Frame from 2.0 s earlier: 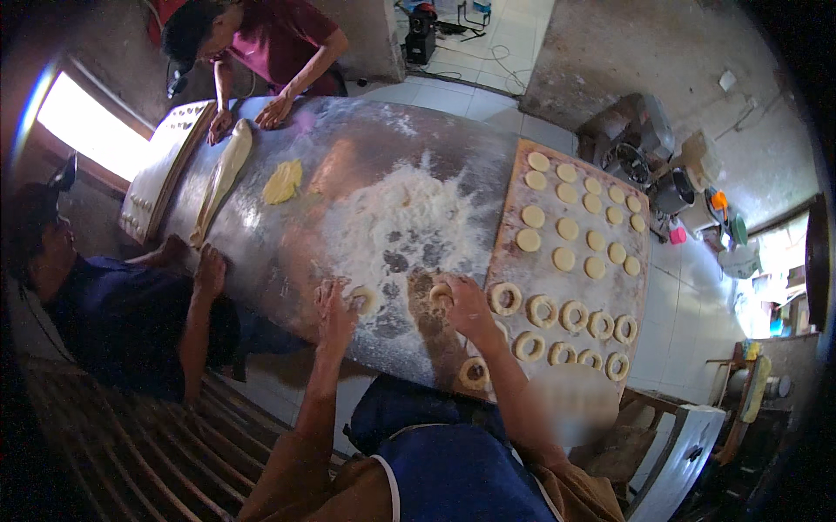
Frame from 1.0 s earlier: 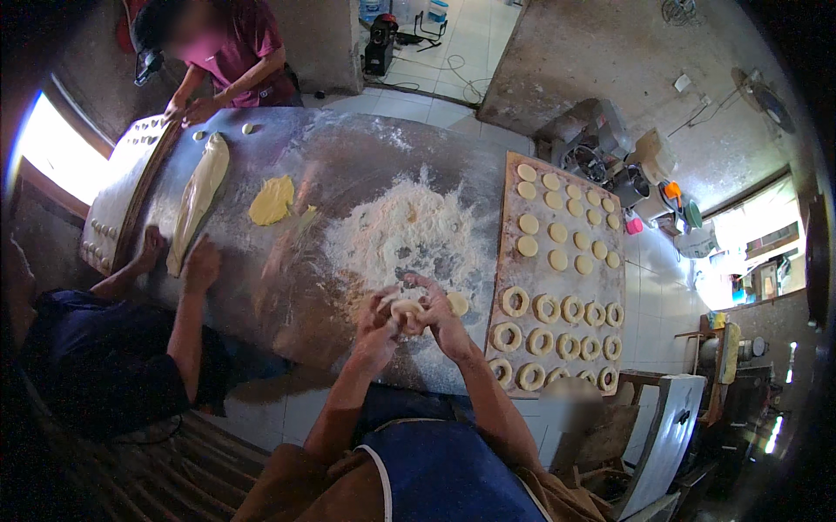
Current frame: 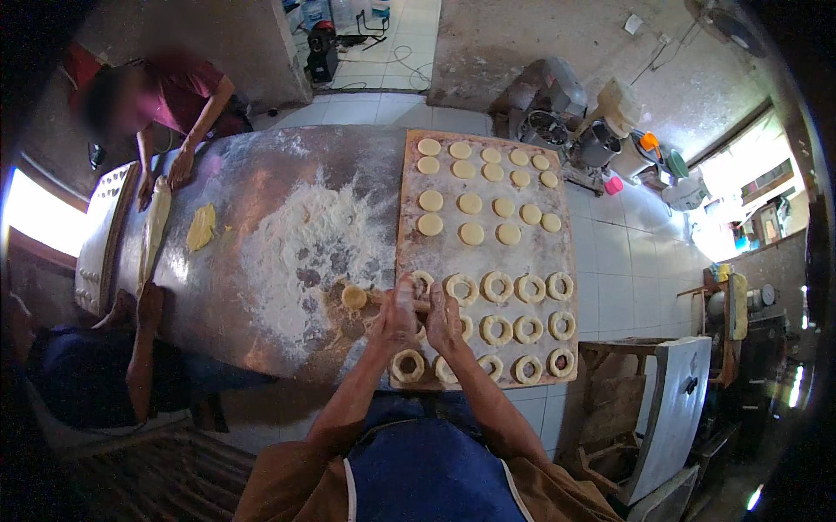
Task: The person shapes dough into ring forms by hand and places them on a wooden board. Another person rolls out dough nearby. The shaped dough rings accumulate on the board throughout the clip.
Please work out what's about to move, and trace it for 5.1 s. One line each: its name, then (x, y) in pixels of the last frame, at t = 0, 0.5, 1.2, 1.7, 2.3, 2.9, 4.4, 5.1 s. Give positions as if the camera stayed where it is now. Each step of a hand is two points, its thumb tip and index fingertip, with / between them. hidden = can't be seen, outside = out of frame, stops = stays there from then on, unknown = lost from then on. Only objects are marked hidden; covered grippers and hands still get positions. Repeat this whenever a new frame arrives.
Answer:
dough piece shaped into a ring: (419, 307) (496, 295) (556, 283) (563, 246) (556, 249) stops
round dough disc: (472, 234) (472, 234) (472, 234) (472, 234) (471, 229) (296, 313) (289, 314) (289, 314)
dough piece shaped into a ring: (508, 234) (508, 234) (508, 234) (508, 234) (508, 234) (394, 259) (333, 293) (385, 294)
left hand: (393, 275)/(408, 281) (464, 264)/(479, 270) (548, 256)/(549, 267) (544, 234)/(538, 230) (469, 225)/(460, 218) (298, 314)/(286, 301) (318, 278)/(333, 285) (360, 275)/(371, 282)
right hand: (430, 284)/(420, 298) (511, 279)/(497, 301) (567, 273)/(550, 286) (560, 258)/(568, 251) (527, 241)/(529, 230) (397, 265)/(396, 248) (333, 271)/(338, 280) (405, 274)/(405, 268)

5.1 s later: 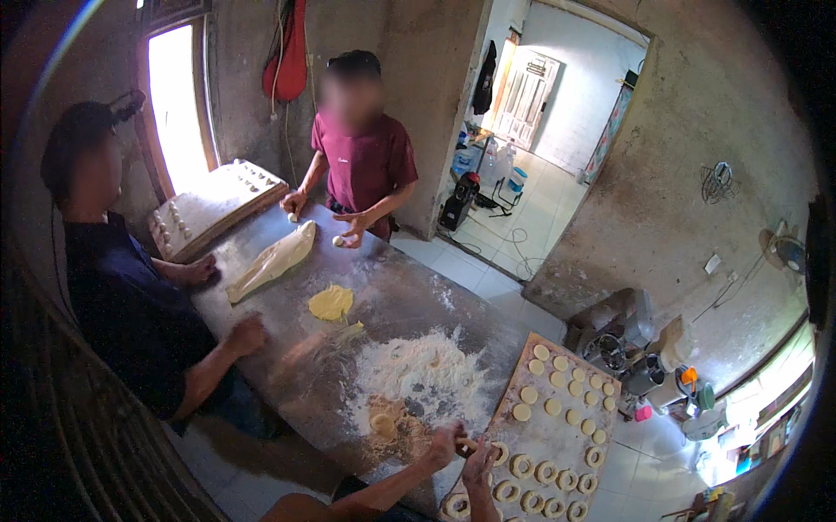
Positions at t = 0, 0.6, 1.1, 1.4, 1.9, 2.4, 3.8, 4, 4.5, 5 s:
dough piece shaped into a ring: (465, 446) (542, 469) (570, 453) stops
round dough disc: (588, 427) (588, 427) (588, 427) (538, 429) (421, 420) (384, 402) (375, 399) stops
dough piece shaped into a ring: (600, 437) (600, 437) (600, 437) (589, 439) (517, 428) (416, 381) (465, 416) (489, 422) (523, 453) (561, 440)
left hand: (459, 425)/(463, 433) (524, 442)/(525, 449) (561, 448)/(563, 437) (576, 432)/(577, 419) (426, 420)/(423, 409) (391, 397)/(384, 386) (448, 394)/(461, 403) (480, 415)/(478, 414) (509, 424)/(512, 427) (536, 424)/(530, 419)
right hand: (482, 438)/(479, 433) (556, 464)/(545, 464) (590, 459)/(609, 451) (583, 445)/(586, 439) (515, 431)/(518, 420) (414, 381)/(420, 373) (477, 406)/(458, 418) (499, 421)/(484, 429) (533, 442)/(523, 449) (554, 452)/(568, 443)

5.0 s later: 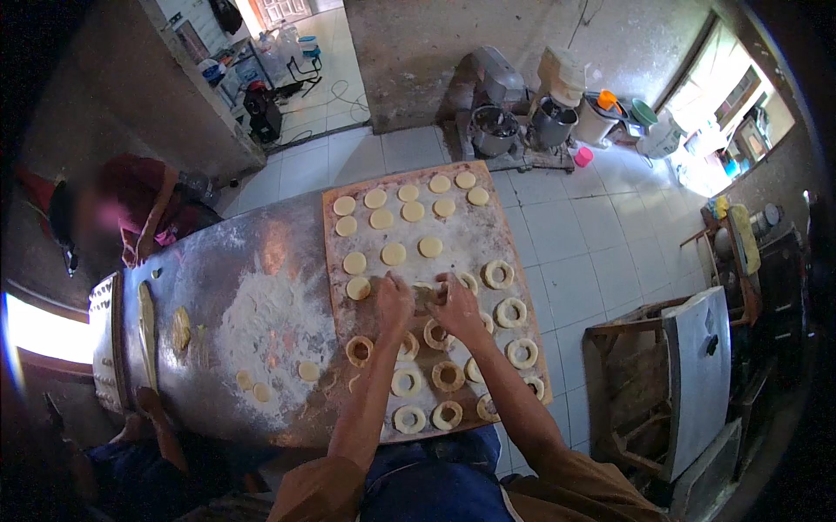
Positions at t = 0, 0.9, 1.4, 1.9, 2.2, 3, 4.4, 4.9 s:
round dough disc: (358, 288) (299, 338) (266, 365) (245, 363) stops
dough piece shaped into a ring: (393, 253) (382, 269) (266, 321) (249, 353) (245, 368) (279, 364) (383, 322) (385, 304)
left hand: (401, 280)/(393, 279) (301, 340)/(290, 330) (270, 361)/(258, 356) (258, 357)/(252, 347) (251, 366)/(249, 348) (270, 341)/(283, 350) (359, 302)/(369, 306) (378, 304)/(367, 295)
right hand: (429, 306)/(441, 284) (381, 273)/(383, 258) (274, 314)/(277, 306) (262, 353)/(265, 332) (252, 345)/(251, 336) (273, 337)/(287, 357) (379, 324)/(386, 316) (423, 311)/(424, 291)

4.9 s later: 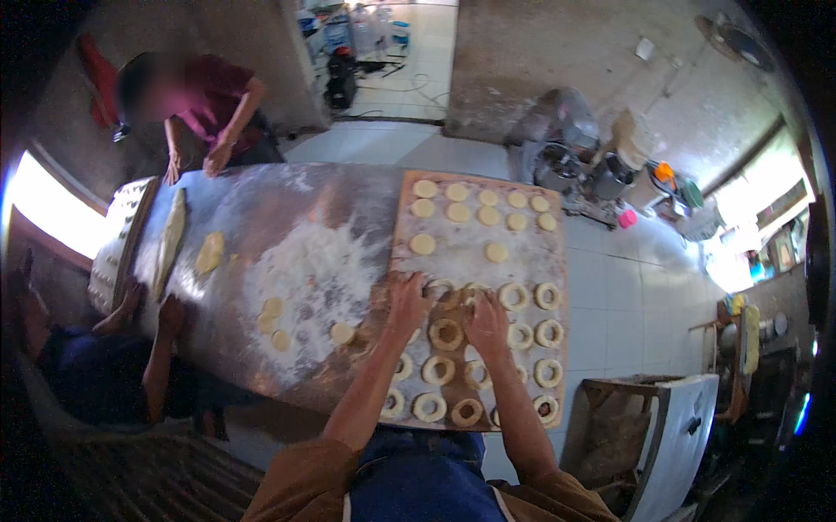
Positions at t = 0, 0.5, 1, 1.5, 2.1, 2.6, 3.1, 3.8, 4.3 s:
dough piece shaped into a ring: (342, 333) (350, 326) (309, 325) (317, 320) (318, 327) (377, 324) (401, 294) stops
round dough disc: (422, 244) (422, 244) (422, 244) (422, 244) (422, 244) (422, 244) (422, 244) (425, 243) (312, 312)
dough piece shaped into a ring: (495, 252) (495, 252) (495, 252) (495, 252) (495, 252) (495, 252) (495, 252) (497, 252) (324, 280)
left hand: (430, 290)/(423, 278) (350, 336)/(342, 325) (304, 324)/(309, 317) (295, 313)/(300, 301) (309, 314)/(319, 320) (357, 297)/(365, 307) (382, 279)/(385, 285) (425, 254)/(414, 231) (313, 314)/(303, 302)
right hand: (471, 308)/(478, 290) (365, 338)/(362, 317) (317, 330)/(317, 304) (335, 296)/(327, 309) (320, 304)/(315, 326) (384, 313)/(388, 320) (403, 304)/(412, 288) (497, 255)/(504, 245) (330, 281)/(329, 270)

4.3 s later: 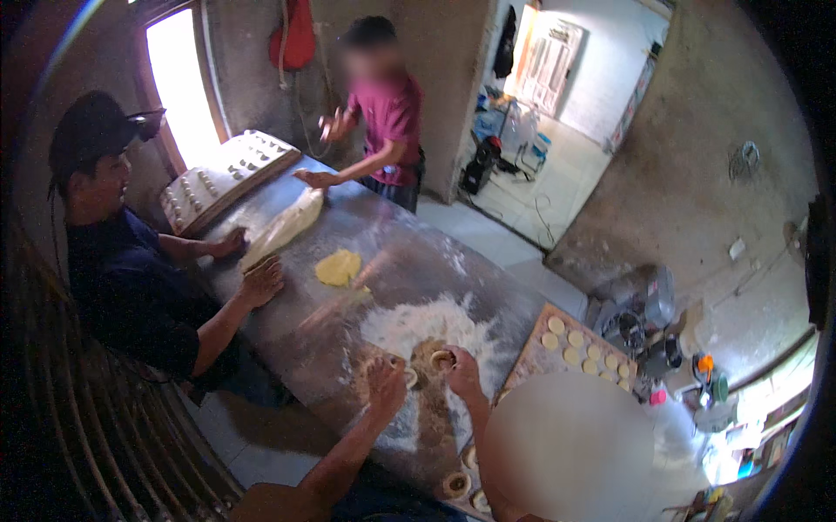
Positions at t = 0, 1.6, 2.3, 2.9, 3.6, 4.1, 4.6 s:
round dough disc: (406, 377) (420, 353) stops
dough piece shaped into a ring: (443, 359) (449, 395) (500, 410) (521, 406) (530, 374) stops
round dough disc: (550, 341) (550, 341) (550, 341) (550, 341) (550, 341) (535, 334) (399, 351)
dough piece shaped into a ring: (572, 356) (572, 356) (572, 356) (572, 356) (563, 350) (550, 387) (453, 336)
left hand: (402, 378)/(396, 362) (453, 372)/(451, 377) (483, 391)/(491, 391) (504, 381)/(506, 389) (511, 368)/(508, 357) (532, 336)/(531, 330) (405, 358)/(398, 345)
right hand: (443, 360)/(445, 351) (473, 372)/(457, 392) (508, 404)/(497, 411) (511, 401)/(507, 405) (558, 352)/(568, 343) (540, 391)/(546, 382) (458, 340)/(464, 333)

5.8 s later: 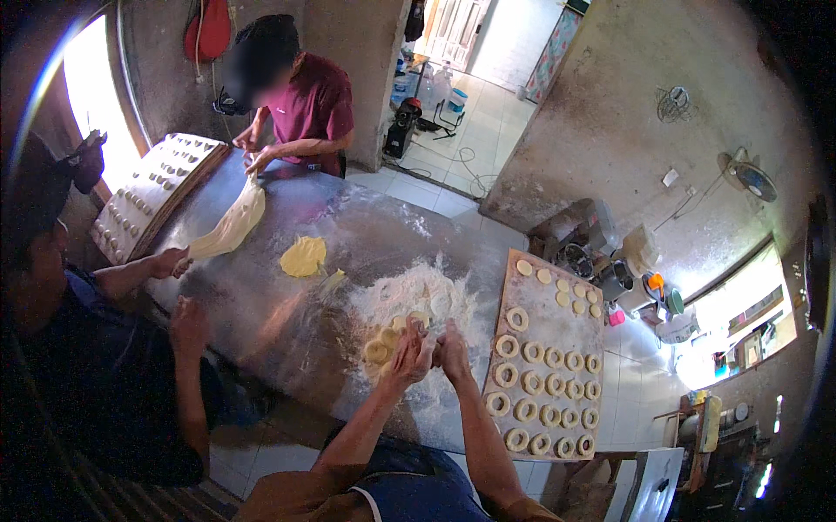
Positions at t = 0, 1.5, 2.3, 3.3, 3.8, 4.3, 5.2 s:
dough piece shaped into a ring: (435, 342) (541, 326) hidden (539, 325) stops
round dough disc: (524, 268) (524, 268) (515, 277) (376, 309) stops
dough piece shaped into a ring: (563, 299) (563, 299) (531, 313) (428, 324) (421, 328) (446, 349) (524, 358)
left hand: (421, 335)/(421, 328) (525, 319)/(520, 308) (501, 280)/(497, 264) (423, 325)/(421, 318) (407, 326)/(409, 315) (434, 328)/(436, 333) (509, 348)/(508, 345)
right hand: (450, 319)/(431, 345) (542, 334)/(561, 319) (522, 319)/(526, 309) (432, 330)/(440, 315) (447, 312)/(432, 325) (461, 325)/(443, 348) (533, 349)/(517, 353)

